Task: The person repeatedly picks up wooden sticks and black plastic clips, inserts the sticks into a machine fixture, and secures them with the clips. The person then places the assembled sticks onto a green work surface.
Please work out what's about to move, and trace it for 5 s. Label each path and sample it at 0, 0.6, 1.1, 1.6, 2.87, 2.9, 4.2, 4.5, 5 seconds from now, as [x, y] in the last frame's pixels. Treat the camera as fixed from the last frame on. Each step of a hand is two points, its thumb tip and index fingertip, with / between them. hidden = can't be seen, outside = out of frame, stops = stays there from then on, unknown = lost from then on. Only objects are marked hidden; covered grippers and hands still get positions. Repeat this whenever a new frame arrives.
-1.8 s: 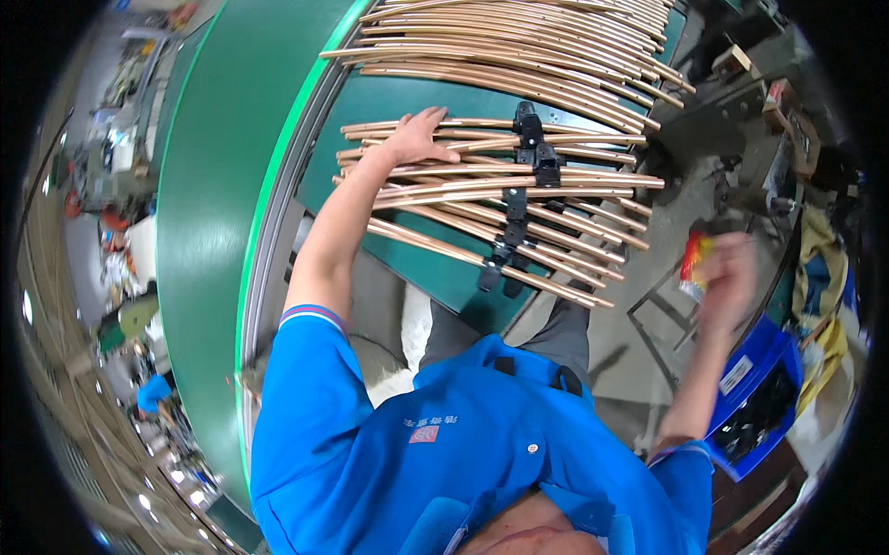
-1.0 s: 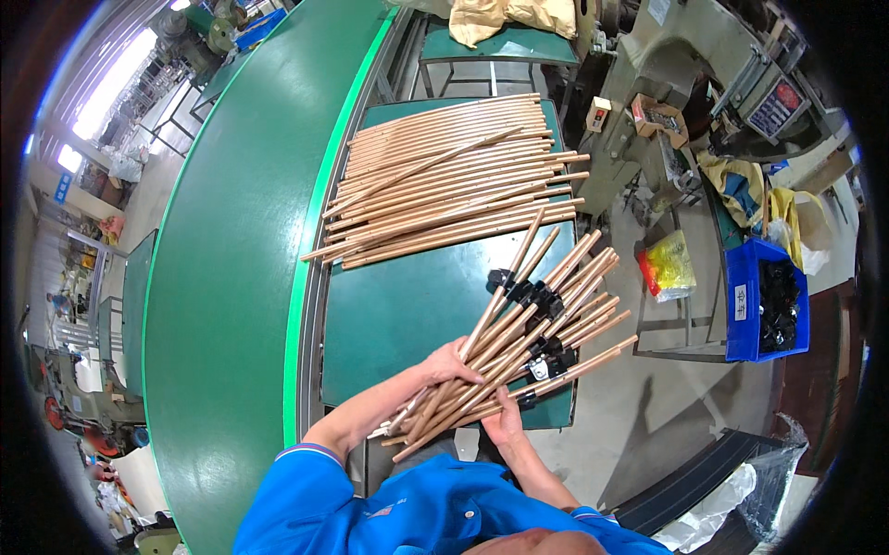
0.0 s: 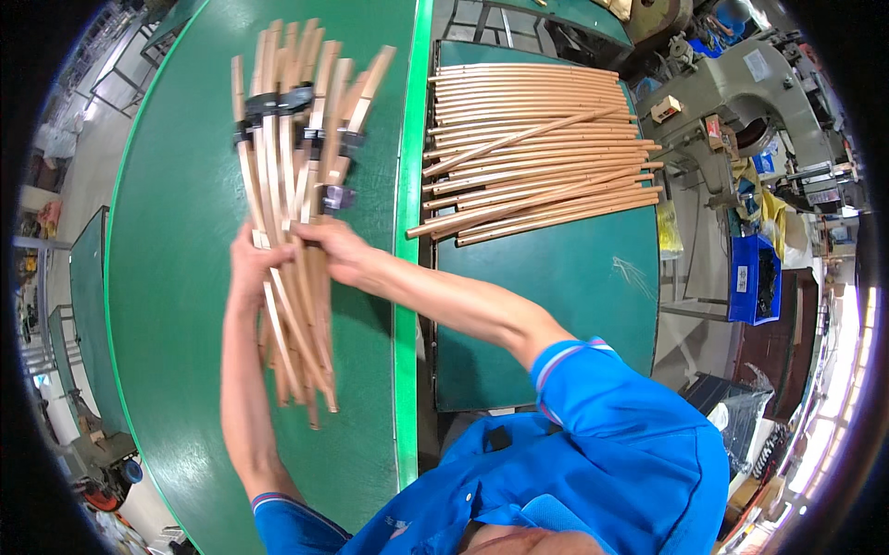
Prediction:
bundle of wooden sticks with black clips: [296, 208] [263, 192] [427, 72] stops
wooden stick: hidden hidden [555, 210] [643, 312] [734, 261] [732, 262] [730, 268] [733, 263] [737, 255]
black plastic clip: hidden hidden hidden hidden [762, 251] [763, 251] [738, 257] [742, 251] [749, 249]
left hand: [295, 249]/[279, 219] [248, 184]/[239, 171] [540, 197]/[540, 192] [635, 320]/[644, 304] [734, 266]/[731, 262] [733, 266]/[729, 262] [731, 269]/[730, 269] [735, 263]/[733, 263] [739, 256]/[738, 249]
right hand: [298, 224]/[289, 224] [259, 225]/[282, 234] [575, 376]/[571, 367] [725, 337]/[725, 332] [763, 247]/[760, 241] [763, 247]/[759, 241] [718, 193]/[718, 197] [724, 201]/[721, 193] [754, 248]/[747, 244]

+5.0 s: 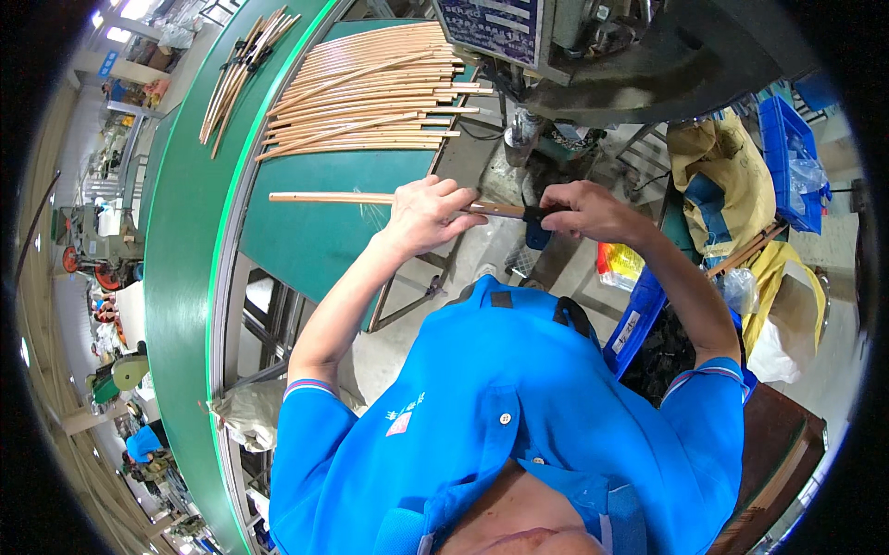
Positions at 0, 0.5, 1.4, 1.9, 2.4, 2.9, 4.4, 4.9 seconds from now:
wooden stick: [438, 204] [414, 185] [418, 96] [421, 104] [433, 123] [361, 144] [350, 226] [350, 226]
black plastic clip: [536, 226] [505, 207] [519, 128] [520, 133] [534, 144] [482, 161] hidden hidden
wooden stick: hidden hidden hidden hidden hidden hidden [455, 248] [495, 240]
left hand: [477, 217]/[469, 202] [488, 207]/[483, 191] [505, 132]/[511, 110] [499, 135]/[489, 125] [501, 129]/[491, 123] [462, 163]/[460, 154] [443, 249]/[448, 241] [496, 251]/[498, 237]
right hand: [547, 226]/[549, 221] [512, 203]/[517, 205] [573, 154]/[573, 127] [587, 176]/[586, 163] [575, 139]/[578, 133] [598, 134]/[605, 139] [677, 353]/[677, 353] [683, 357]/[696, 353]

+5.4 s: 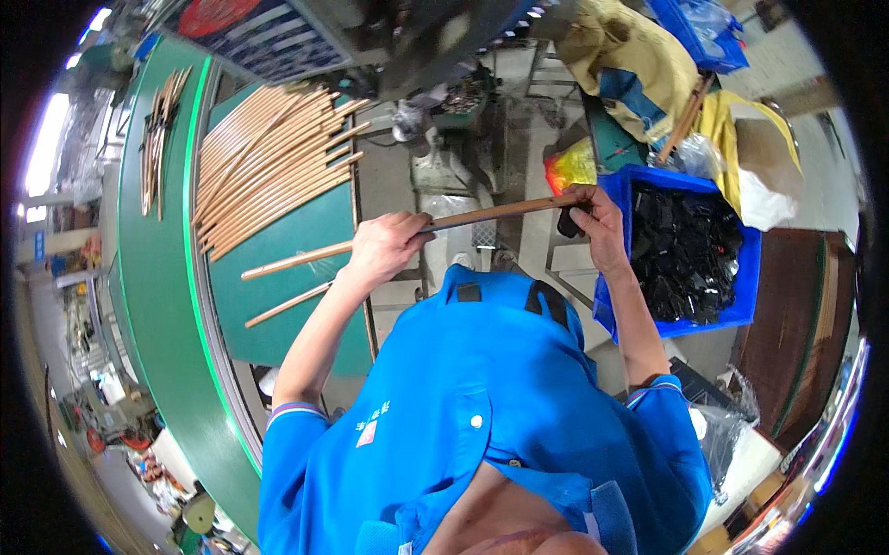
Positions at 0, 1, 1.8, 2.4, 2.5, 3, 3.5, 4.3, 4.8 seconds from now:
wooden stick: [410, 230] [362, 217] [335, 190] [339, 125] [340, 120] [347, 122] [342, 124] [340, 125] [348, 120]
black plastic clip: [571, 219] [539, 222] [423, 190] [421, 125] stops
left hand: [428, 237]/[426, 222] [420, 224]/[414, 209] [400, 195]/[394, 177] [392, 124]/[388, 110] [391, 121]/[387, 108] [393, 121]/[391, 114] stops
right hand: [575, 210]/[576, 195] [534, 222]/[532, 211] [413, 186]/[415, 179] [469, 129]/[450, 106] [480, 126]/[460, 102] [490, 118]/[471, 96] [459, 120]/[443, 97] [469, 115]/[453, 100] [497, 126]/[487, 108]

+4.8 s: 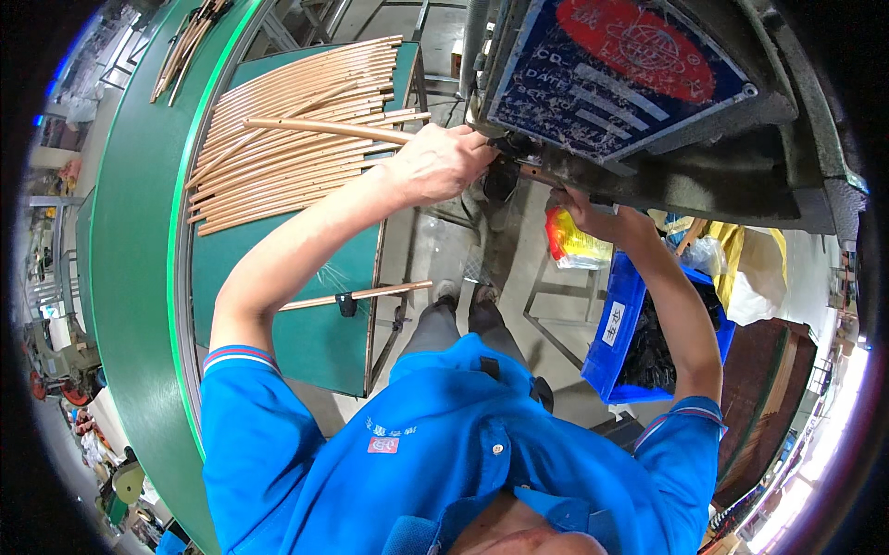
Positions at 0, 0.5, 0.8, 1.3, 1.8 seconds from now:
wooden stick: [422, 142] [413, 144] [399, 161] [407, 170] [423, 166]
black plastic clip: [501, 176] [494, 179] [502, 176] [503, 168] [542, 165]
left hand: [478, 169]/[479, 159] [480, 169]/[479, 157] [474, 177]/[471, 155] [434, 160]/[425, 147] [470, 186]/[454, 176]
right hand: [564, 196]/[556, 175] [531, 186]/[523, 165] [552, 198]/[553, 175] [521, 151]/[529, 143] [537, 146]/[540, 137]

